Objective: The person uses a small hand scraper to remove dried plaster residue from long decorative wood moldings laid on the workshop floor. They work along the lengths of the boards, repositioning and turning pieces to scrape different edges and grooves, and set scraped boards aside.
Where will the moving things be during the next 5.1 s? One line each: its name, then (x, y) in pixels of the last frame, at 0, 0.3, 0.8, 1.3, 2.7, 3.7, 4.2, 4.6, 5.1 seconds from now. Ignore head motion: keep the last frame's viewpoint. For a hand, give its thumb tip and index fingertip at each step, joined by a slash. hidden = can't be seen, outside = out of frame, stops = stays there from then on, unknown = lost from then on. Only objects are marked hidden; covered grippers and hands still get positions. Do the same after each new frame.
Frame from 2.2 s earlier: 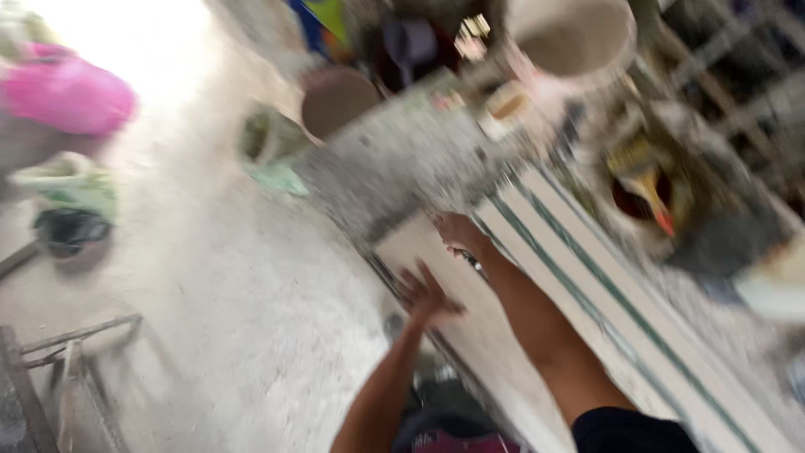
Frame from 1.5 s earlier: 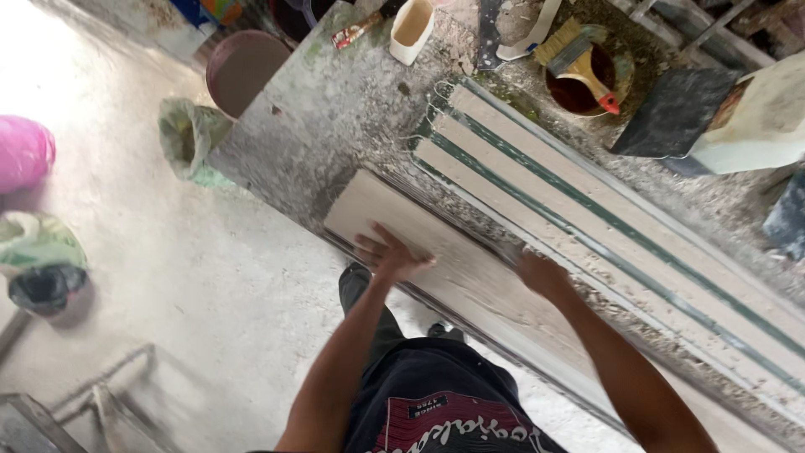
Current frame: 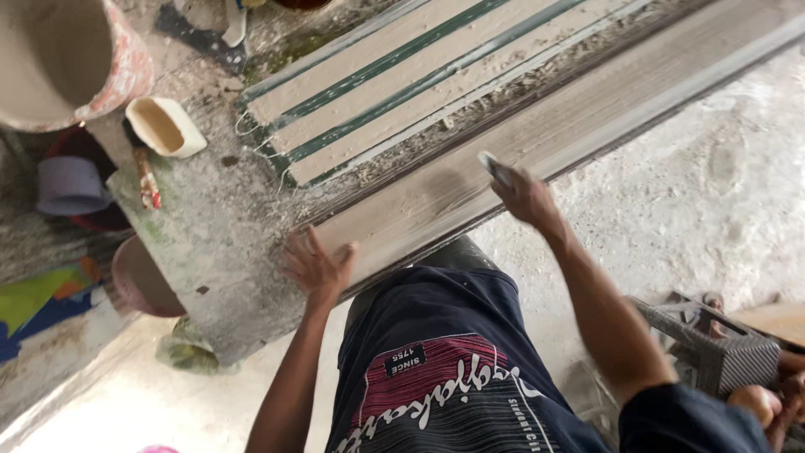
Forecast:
black and yellow utility knife: (501, 174) (492, 124) (432, 128) (285, 206) (398, 265) (455, 229) (456, 99) outside outside
left hand: (355, 245)/(307, 225) (377, 245)/(314, 231) (373, 240)/(306, 229) (370, 233)/(298, 224) (279, 310)/(265, 304) (318, 226)/(314, 225) (359, 218)/(328, 205) (353, 220)/(322, 217) (242, 179)/(229, 176)
right hand: (491, 178)/(489, 157) (469, 137)/(457, 122) (451, 124)/(421, 143) (299, 205)/(310, 198) (407, 267)/(384, 257) (454, 211)/(445, 212) (443, 106)/(453, 83) outside (499, 56)/(507, 52)

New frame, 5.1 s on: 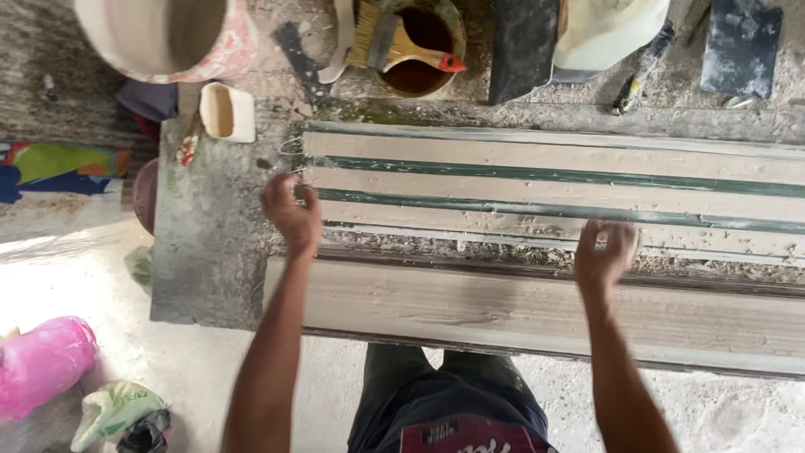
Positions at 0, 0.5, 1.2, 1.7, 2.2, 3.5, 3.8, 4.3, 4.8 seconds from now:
red-handled scraper: (190, 136) (216, 132) (370, 334) (533, 417) outside outside outside outside outside
left hand: (300, 184)/(291, 177) (227, 153)/(202, 134) (341, 337)/(340, 332) (482, 312)/(480, 302) (679, 348)/(703, 312) outside outside outside outside
right hand: (593, 216)/(603, 217) (477, 343)/(487, 327) (387, 299)/(407, 285) (513, 361)/(527, 349) (702, 446)/(707, 431) outside outside outside outside

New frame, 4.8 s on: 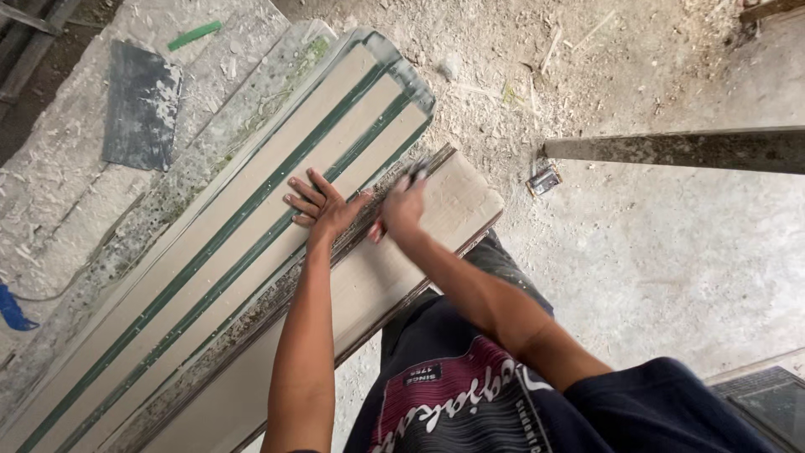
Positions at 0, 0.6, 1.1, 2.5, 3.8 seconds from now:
red-handled scraper: (398, 203) (475, 121) (441, 151) (400, 30) (407, 43)
left hand: (374, 194)/(307, 172) (384, 182)/(319, 160) (385, 178)/(318, 156) (384, 149)/(314, 133) (377, 145)/(303, 126)
right hand: (413, 158)/(430, 152) (455, 101)/(455, 111) (435, 97)/(439, 99) (392, 29)/(373, 15) (380, 40)/(388, 46)

